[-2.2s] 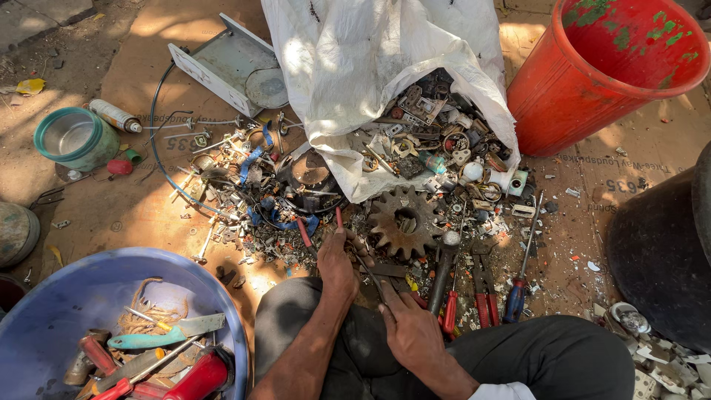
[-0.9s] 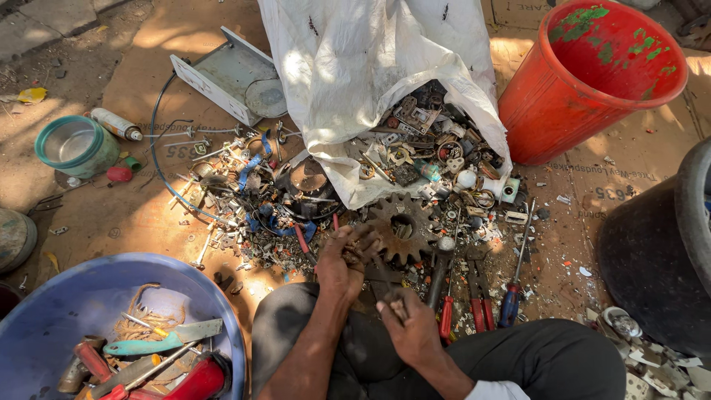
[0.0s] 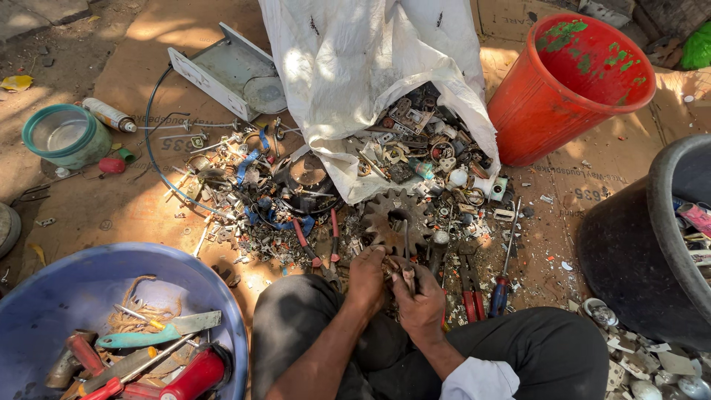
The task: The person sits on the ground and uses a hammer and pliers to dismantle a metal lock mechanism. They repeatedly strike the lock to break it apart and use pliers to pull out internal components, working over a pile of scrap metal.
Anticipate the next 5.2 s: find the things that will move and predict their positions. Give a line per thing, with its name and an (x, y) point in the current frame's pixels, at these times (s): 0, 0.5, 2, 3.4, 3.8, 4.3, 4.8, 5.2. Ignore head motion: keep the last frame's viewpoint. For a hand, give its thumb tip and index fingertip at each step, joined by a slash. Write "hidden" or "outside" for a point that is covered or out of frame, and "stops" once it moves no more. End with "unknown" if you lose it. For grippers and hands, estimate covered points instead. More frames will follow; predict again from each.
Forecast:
small rusty metal lock mechanism: (390, 268) (352, 249) (381, 262) (366, 252) (373, 256) (384, 262) (378, 254) (388, 266)
worn screwdriver with brown handle: (407, 261) (389, 198) (395, 272) (401, 283) (406, 289) (405, 289) (397, 289) (423, 289)
left hand: (381, 246)/(390, 250) (338, 231)/(356, 235) (376, 257)/(386, 227) (354, 227)/(378, 242) (377, 237)/(385, 258) (389, 243)/(393, 263) (362, 232)/(383, 260) (381, 246)/(396, 271)
right hand: (397, 277)/(401, 264) (379, 224)/(381, 211) (375, 280)/(388, 261) (407, 303)/(410, 280) (416, 305)/(415, 288) (417, 310)/(417, 291) (407, 312)/(407, 290) (428, 307)/(419, 294)

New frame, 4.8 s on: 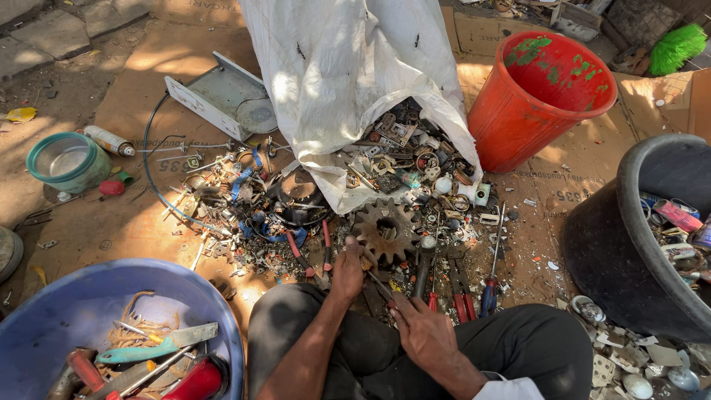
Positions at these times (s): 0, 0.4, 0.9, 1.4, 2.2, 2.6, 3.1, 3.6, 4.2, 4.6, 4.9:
small rusty metal lock mechanism: (366, 260) (375, 272) (359, 256) (354, 262) (359, 270) (362, 271) (349, 260) (356, 273) (354, 263) (350, 262) (357, 265)
worn screwdriver with brown handle: (386, 293) (411, 293) (376, 302) (387, 292) (387, 296) (386, 290) (385, 294) (389, 307) (379, 298) (384, 293) (390, 298)
left hand: (349, 239)/(372, 266) (367, 251)/(384, 276) (348, 233)/(359, 240) (350, 231)/(362, 235) (370, 249)/(377, 262) (368, 243)/(373, 255) (333, 230)/(357, 252) (364, 242)/(363, 270) (352, 234)/(353, 260) (341, 238)/(349, 258) (352, 237)/(357, 260)
right hand: (396, 315)/(396, 294) (416, 309)/(408, 298) (384, 323)/(385, 299) (395, 316)/(397, 294) (399, 324)/(399, 298) (384, 306)/(388, 287) (390, 314)/(390, 290) (394, 326)/(393, 305) (382, 317)/(386, 294) (391, 314)/(390, 299) (394, 315)/(393, 299)

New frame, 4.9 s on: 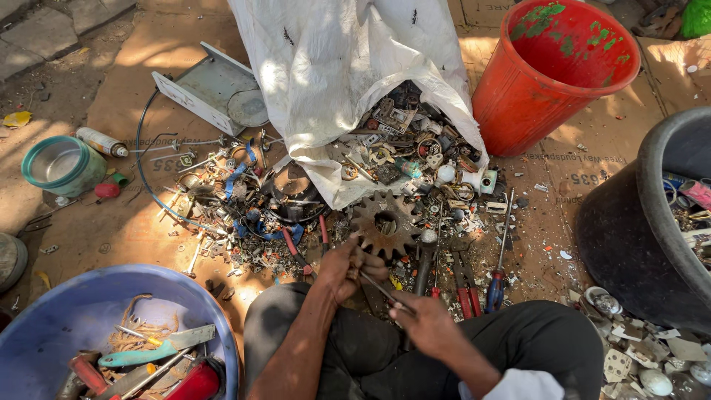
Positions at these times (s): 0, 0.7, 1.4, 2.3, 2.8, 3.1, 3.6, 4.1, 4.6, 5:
small rusty metal lock mechanism: (355, 264) (349, 256) (288, 255) (322, 254) (323, 255) (330, 243) (336, 247) (336, 252) (334, 241) (343, 239)
worn screwdriver with brown handle: (390, 297) (370, 288) (368, 285) (359, 301) (369, 299) (372, 285) (370, 286) (367, 291) (378, 282) (371, 303)
left hand: (350, 235)/(354, 259) (324, 229)/(344, 247) (290, 231)/(272, 228) (288, 227)/(316, 254) (289, 228)/(318, 245) (308, 224)/(330, 227) (327, 230)/(338, 238) (331, 232)/(337, 241) (323, 232)/(333, 223) (337, 232)/(342, 219)
right hand: (394, 315)/(394, 297) (365, 300)/(371, 282) (368, 307)/(371, 295) (361, 325)/(360, 302) (365, 305)/(368, 294) (369, 306)/(373, 286) (368, 309)/(373, 288) (366, 311)/(370, 287) (378, 304)/(385, 282) (382, 287)/(393, 268)

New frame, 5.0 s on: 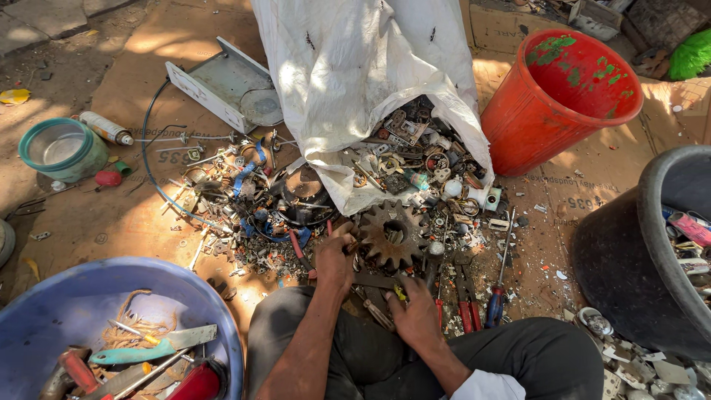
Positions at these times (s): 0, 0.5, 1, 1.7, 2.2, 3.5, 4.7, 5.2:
small rusty metal lock mechanism: (351, 244) (376, 237) (377, 236) (374, 233) (372, 235) (364, 235) stops
steel hammer with dark handle: (431, 272) (431, 282) (432, 259) (426, 256) (436, 251) (431, 241) (412, 256) (408, 258)
left hand: (347, 237)/(351, 224) (388, 245)/(373, 232) (379, 246)/(374, 229) (379, 245)/(362, 215) (378, 247)/(359, 215) (364, 243)/(355, 228) (370, 234)/(367, 246) (359, 231)/(362, 240)
right hand: (390, 295)/(401, 276) (414, 289)/(422, 293) (420, 279)/(421, 279) (416, 273)/(420, 262) (426, 268)/(417, 249) (427, 258)/(429, 273) (408, 274)/(415, 282) (406, 279)/(418, 286)

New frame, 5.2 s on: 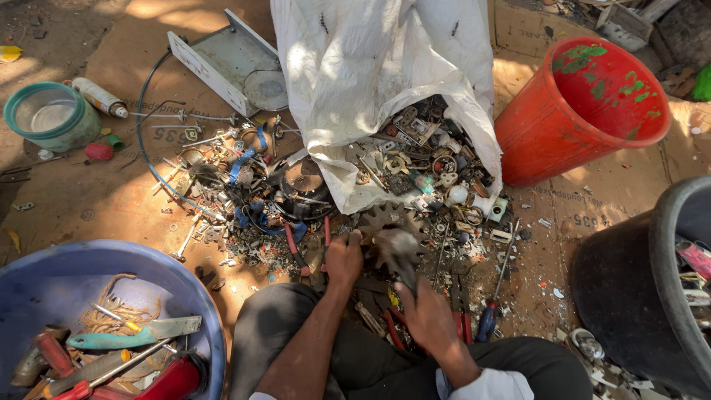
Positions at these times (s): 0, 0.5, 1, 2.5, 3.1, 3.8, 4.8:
small rusty metal lock mechanism: (360, 237) (355, 238) (380, 238) (406, 343) (397, 337) (391, 339) (393, 328)
steel hammer with dark handle: (404, 267) (407, 265) (441, 292) (425, 308) stops
left hand: (356, 233)/(358, 242) (354, 231)/(357, 240) (383, 249)/(377, 232) (403, 351)/(411, 335) (386, 321)/(405, 330) (382, 311)/(402, 337) (380, 308)/(392, 318)
right hand: (401, 290)/(413, 297) (403, 284)/(407, 291) (424, 297)/(428, 299) (414, 357)/(411, 337) (408, 347)/(409, 335) (399, 355)/(402, 333) (403, 333)/(403, 320)

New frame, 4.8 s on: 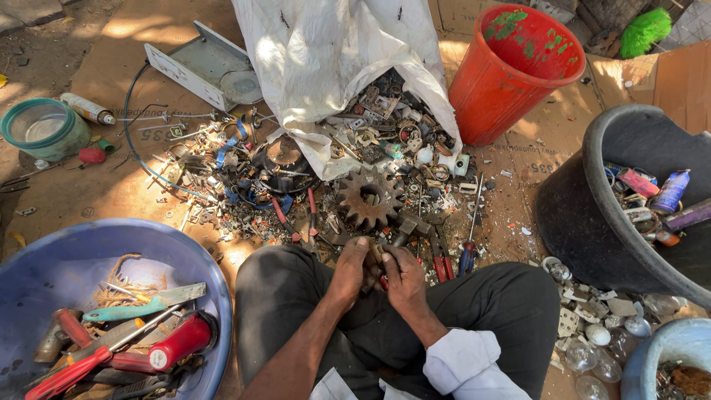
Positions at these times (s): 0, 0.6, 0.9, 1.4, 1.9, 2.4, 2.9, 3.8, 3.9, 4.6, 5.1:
small rusty metal lock mechanism: (374, 256) (345, 199) (341, 199) (340, 201) (342, 200) (337, 202) (335, 200) (381, 251) (380, 258) (379, 251) (381, 244)
steel hammer with dark handle: (402, 238) (390, 247) (401, 245) (368, 212) (382, 212) (386, 214) (383, 231) (373, 230) stops
left hand: (361, 240)/(374, 250) (341, 198)/(338, 199) (338, 197)/(335, 200) (343, 196)/(337, 197) (339, 193)/(337, 197) (339, 196)/(337, 203) (329, 195)/(334, 199) (362, 234)/(388, 243) (368, 236)/(385, 250) (375, 244)/(379, 242) (370, 241)/(375, 233)
right hand: (383, 256)/(382, 248) (384, 244)/(385, 250) (388, 242)/(389, 248) (366, 232)/(380, 224) (379, 231)/(385, 225) (377, 237)/(385, 235) (375, 247)/(378, 249) (385, 268)/(390, 247) (383, 272)/(385, 250) (378, 261)/(382, 240) (382, 253)/(383, 238)

